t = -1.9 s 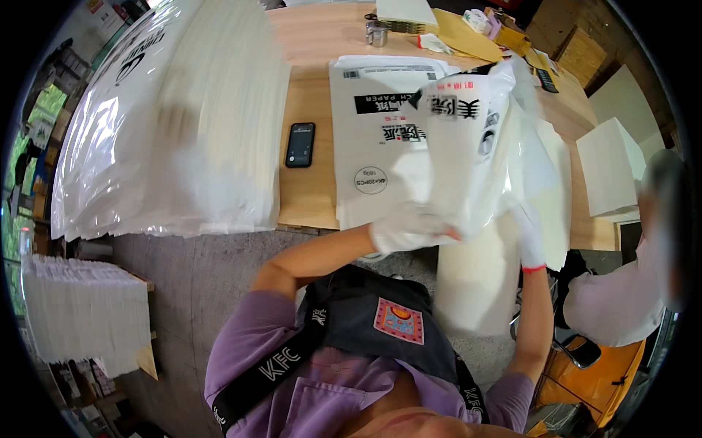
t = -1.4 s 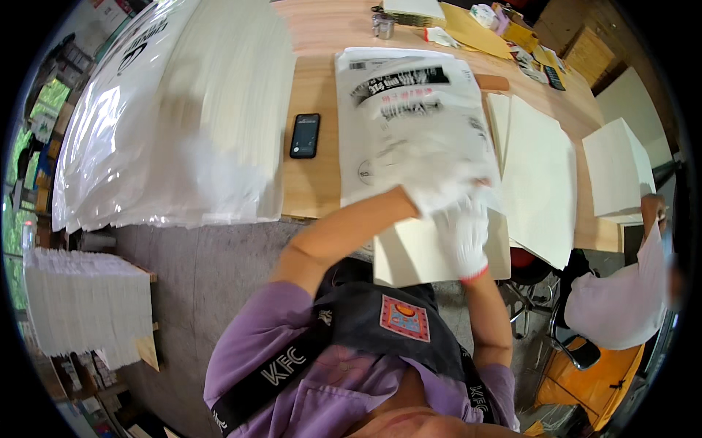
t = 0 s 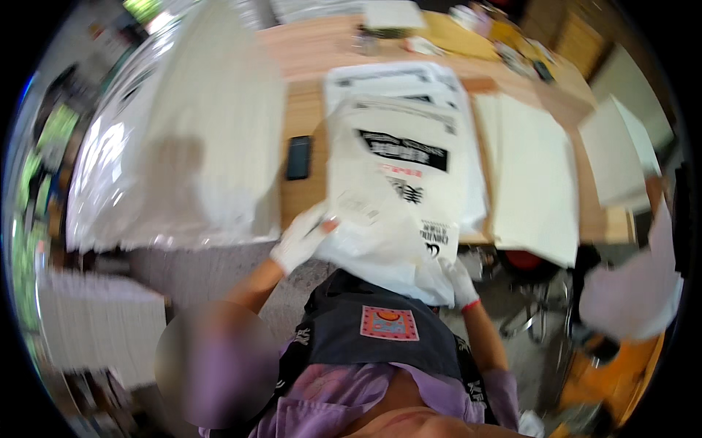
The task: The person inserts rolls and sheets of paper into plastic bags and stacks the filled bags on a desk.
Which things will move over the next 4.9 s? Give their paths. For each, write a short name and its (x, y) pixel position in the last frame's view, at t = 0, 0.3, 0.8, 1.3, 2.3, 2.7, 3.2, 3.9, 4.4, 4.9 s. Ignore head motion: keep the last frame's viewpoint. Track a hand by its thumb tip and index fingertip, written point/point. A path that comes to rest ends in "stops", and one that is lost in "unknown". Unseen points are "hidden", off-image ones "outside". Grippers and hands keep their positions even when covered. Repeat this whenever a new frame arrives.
printed plastic sketch-paper bag: (395, 192) (367, 137) (93, 104) (143, 71) stops
printed plastic sketch-paper bag: (395, 85) (395, 85) (395, 85) (395, 85) (395, 85) (395, 85) (395, 85) (407, 147) (403, 150) (424, 138)
bundle of cream paper sheets: (534, 175) (534, 175) (534, 175) (534, 175) (557, 192) (546, 237) (517, 242) (502, 216) (467, 241) (436, 237)
left hand: (336, 223)/(341, 205) (308, 197)/(298, 147) (44, 189)/(42, 182) (221, 268)/(218, 264) (459, 224)/(460, 227) (473, 198)/(472, 204) (465, 260)/(470, 227) (417, 203)/(415, 203) (437, 129)/(446, 121) (456, 219)/(461, 214)
right hand: (443, 261)/(437, 255) (413, 209)/(400, 200) (164, 56)/(186, 77) (382, 187)/(386, 189) (505, 221)/(509, 210) (473, 268)/(485, 247) (509, 253)/(510, 240) (501, 263)/(508, 263) (479, 272)/(486, 270) (430, 232)/(435, 220)

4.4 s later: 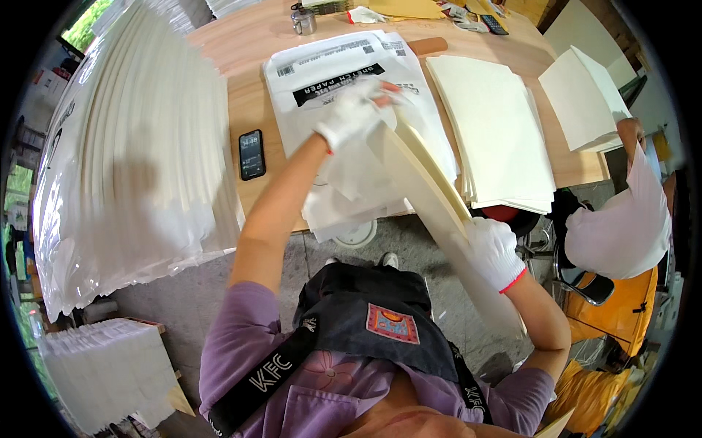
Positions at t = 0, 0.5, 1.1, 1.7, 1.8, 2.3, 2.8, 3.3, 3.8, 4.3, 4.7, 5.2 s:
printed plastic sketch-paper bag: (356, 131) (381, 114) (373, 182) (366, 184) (361, 178) (52, 186) (69, 124) stops
bundle of cream paper sheets: (444, 219) (411, 227) hidden hidden hidden hidden hidden hidden hidden hidden hidden hidden
bundle of cream paper sheets: (496, 131) (496, 131) (496, 131) (496, 131) (496, 131) (496, 131) (496, 131) (504, 138) (497, 193) (485, 200) (493, 190) (442, 219)
left hand: (390, 102)/(397, 92) (427, 194)/(431, 187) (307, 273)/(301, 271) (312, 244)/(310, 234) (326, 218)/(315, 210) unknown
right hand: (462, 241)/(468, 238) (402, 210)/(405, 197) (451, 273)/(448, 274) (440, 232)/(434, 225) (424, 227)/(416, 216) (171, 53)/(176, 67) (235, 139)/(238, 138) (474, 204)/(485, 188) (462, 235)/(472, 218) (477, 201)/(473, 202) (494, 212)/(496, 212) (466, 250)/(470, 247)

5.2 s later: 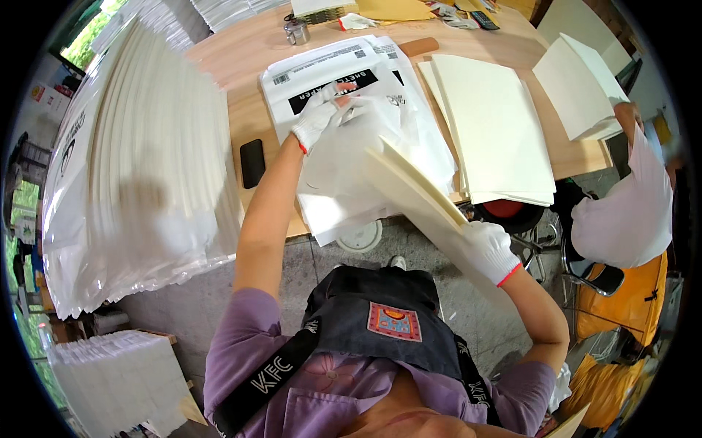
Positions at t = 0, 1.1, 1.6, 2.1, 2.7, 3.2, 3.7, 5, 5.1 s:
printed plastic sketch-paper bag: (356, 137) (337, 97) (348, 99) (358, 169) (368, 179) (352, 176) (49, 196) (73, 126) (73, 126)
bundle of cream paper sheets: (433, 214) (394, 208) (375, 185) (371, 262) hidden hidden hidden hidden hidden
left hand: (348, 100)/(354, 91) (399, 177)/(412, 168) (314, 167)/(310, 161) (291, 266)/(289, 265) (307, 290)/(302, 280) (307, 201)/(304, 185) unknown
right hand: (464, 244)/(468, 241) (360, 141)/(376, 135) (436, 140)/(439, 130) (447, 247)/(448, 238) (467, 276)/(468, 277) (414, 237)/(403, 232) (166, 117)/(177, 112) (483, 177)/(487, 174) (487, 172)/(492, 172)

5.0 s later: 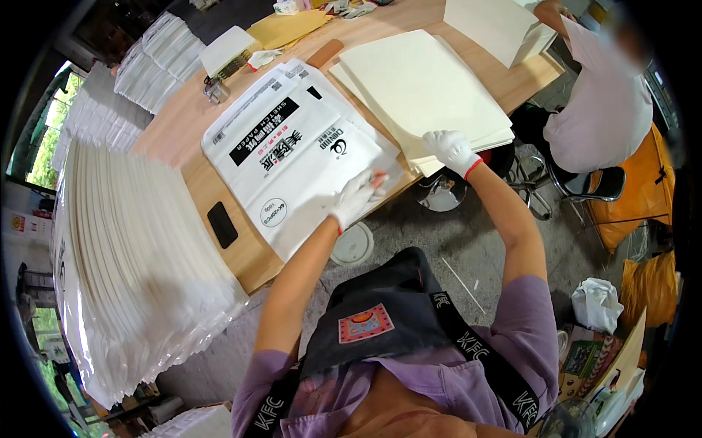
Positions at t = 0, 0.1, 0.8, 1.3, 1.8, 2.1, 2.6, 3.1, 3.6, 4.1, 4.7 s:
printed plastic sketch-paper bag: (298, 159) (298, 159) (298, 159) (294, 164) (301, 165) (280, 163) (292, 172) (315, 214) (313, 206) (100, 288) (63, 255)
bundle of cream paper sheets: (426, 93) (422, 96) (412, 167) (402, 156) (380, 211) (365, 213) (331, 250) hidden hidden hidden hidden
left hand: (377, 175)/(384, 176) (385, 152)/(394, 156) (424, 231)/(408, 186) (334, 200)/(331, 193) (278, 146)/(279, 134) (326, 156)/(334, 142) (342, 219)/(345, 212) (298, 321)/(289, 323) (283, 285)/(282, 274) unknown
right hand: (429, 146)/(433, 141) (427, 141)/(432, 138) (419, 174)/(421, 171) (433, 185)/(440, 178) (425, 229)/(437, 223) (382, 211)/(395, 202) (361, 214)/(357, 200) (438, 265)/(441, 262) (405, 220)/(397, 221) (199, 192)/(192, 194) (97, 231)/(116, 241)

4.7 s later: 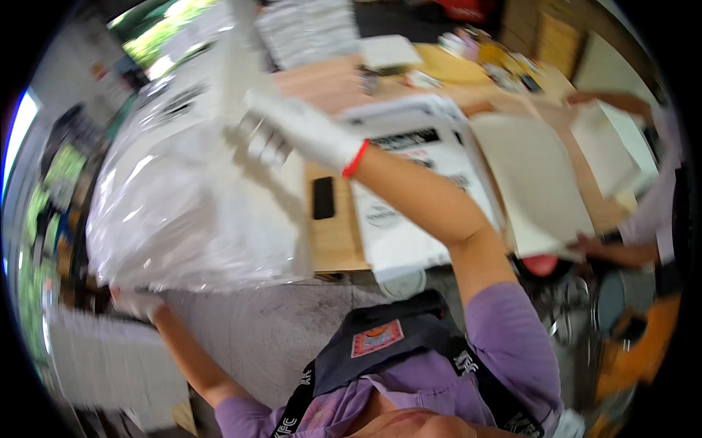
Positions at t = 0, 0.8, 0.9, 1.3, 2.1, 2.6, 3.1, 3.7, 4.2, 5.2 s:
printed plastic sketch-paper bag: (411, 197) (411, 197) (411, 197) (411, 197) (411, 197) (417, 175) (404, 176) (399, 184) (417, 165) (403, 160)
bundle of cream paper sheets: (532, 181) (528, 185) (531, 184) (509, 236) (519, 238) (465, 251) (466, 248) (490, 230) (478, 250) (465, 225)
left hand: (118, 290)/(115, 280) (459, 251)/(461, 253) (478, 236)/(478, 239) (456, 227)/(456, 230) (432, 244)/(425, 232) (419, 218)/(419, 216) (405, 180)/(407, 182) (436, 222)/(440, 218) (441, 176)/(448, 166) (412, 147)/(420, 134)
right hand: (248, 114)/(251, 141) (520, 246)/(520, 235) (526, 241)/(525, 231) (513, 270)/(515, 254) (532, 259)/(530, 260) (502, 294)/(506, 288) (490, 289)/(495, 287) (521, 284)/(522, 279) (493, 258)/(496, 254) (493, 258)/(496, 259)

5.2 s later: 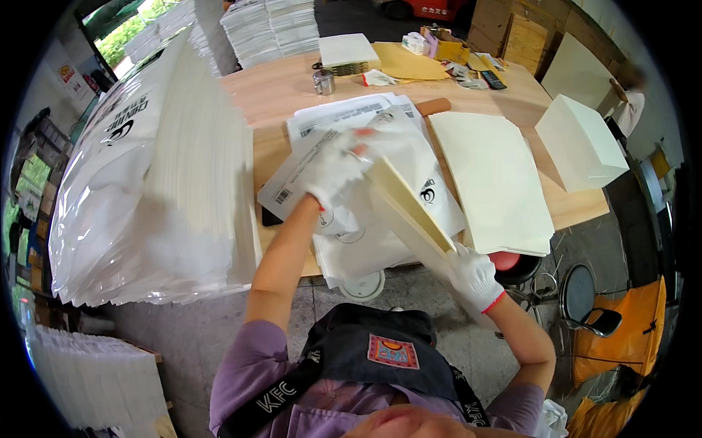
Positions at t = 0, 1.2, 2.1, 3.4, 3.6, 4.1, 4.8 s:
printed plastic sketch-paper bag: (346, 170) (440, 164) (373, 185) (290, 179) (120, 156) (114, 150) (113, 113)
bundle of cream paper sheets: (422, 230) (443, 265) (374, 273) hidden hidden hidden hidden
left hand: (363, 152)/(372, 138) (389, 266)/(401, 262) (303, 249)/(298, 249) (198, 218)/(187, 182) unknown
right hand: (451, 264)/(455, 265) (472, 211)/(469, 201) (448, 257)/(450, 257) (380, 227)/(370, 216) (271, 145)/(263, 122) (147, 125)/(165, 95) (390, 285)/(386, 276)

